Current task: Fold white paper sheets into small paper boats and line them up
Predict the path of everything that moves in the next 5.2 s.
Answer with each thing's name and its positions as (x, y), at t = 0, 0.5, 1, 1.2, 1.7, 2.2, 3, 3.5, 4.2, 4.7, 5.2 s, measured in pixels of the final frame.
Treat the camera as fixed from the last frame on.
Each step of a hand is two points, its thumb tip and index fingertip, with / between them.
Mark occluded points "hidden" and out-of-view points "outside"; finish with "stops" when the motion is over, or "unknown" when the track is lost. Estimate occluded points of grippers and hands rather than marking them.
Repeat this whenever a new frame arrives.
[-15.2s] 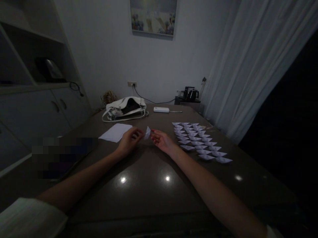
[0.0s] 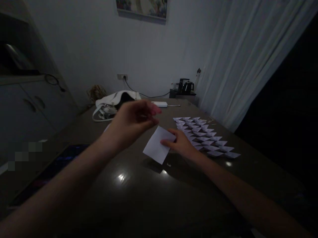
white paper sheet: (160, 145) (162, 149) (162, 151) (161, 152) (158, 143) (161, 153) (158, 151) (157, 151) (157, 151) (157, 152) (157, 158)
right hand: (161, 141)/(161, 138) (162, 145)/(163, 143) (162, 147)/(163, 145) (162, 148)/(163, 146) (162, 144)/(160, 138) (163, 149)/(158, 148) (161, 145)/(159, 146) (160, 146)/(159, 145) (161, 147)/(159, 145) (160, 148)/(159, 146) (159, 149)/(159, 150)

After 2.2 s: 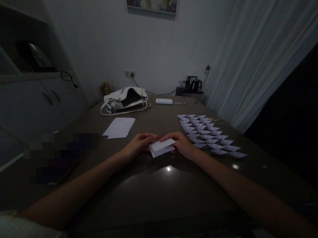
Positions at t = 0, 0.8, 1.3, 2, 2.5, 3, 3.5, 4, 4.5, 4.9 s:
white paper sheet: (162, 147) (159, 145) (158, 144) (158, 144) (158, 146) (158, 151) (156, 147) (157, 153) (158, 147) (162, 141)
left hand: (157, 137)/(160, 139) (158, 142)/(158, 140) (158, 141)/(158, 140) (158, 141)/(157, 140) (157, 139)/(156, 143) (160, 144)/(158, 147) (157, 140)/(155, 143) (155, 146)/(156, 146) (151, 141)/(150, 141) (147, 132)/(147, 134)
right hand: (165, 143)/(160, 142) (163, 139)/(161, 141) (162, 141)/(161, 139) (162, 141)/(161, 139) (162, 142)/(161, 140) (161, 143)/(161, 144) (163, 139)/(162, 140) (159, 145)/(161, 149) (164, 143)/(167, 145) (169, 137)/(173, 140)

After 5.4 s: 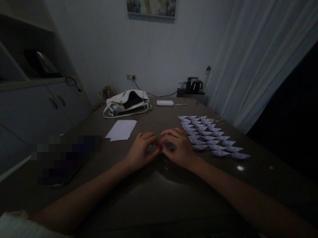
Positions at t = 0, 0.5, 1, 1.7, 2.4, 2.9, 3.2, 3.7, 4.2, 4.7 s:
white paper sheet: (160, 147) (161, 143) (159, 148) (161, 142) (157, 149) (160, 149) (160, 150) (159, 151) (157, 152) (156, 154)
left hand: (159, 146)/(158, 147) (155, 143)/(153, 145) (156, 147)/(154, 148) (153, 137)/(151, 140) (159, 143)/(161, 140) (161, 147)/(161, 142) (161, 146)/(161, 141) (160, 143)/(159, 144) (157, 144)/(157, 146) (155, 148)/(155, 149)
right hand: (165, 144)/(162, 143) (170, 139)/(169, 139) (164, 144)/(163, 144) (170, 134)/(164, 133) (161, 149)/(163, 149) (161, 146)/(162, 144) (161, 145)/(162, 145) (160, 145)/(162, 146) (161, 146)/(164, 152) (162, 149)/(161, 150)

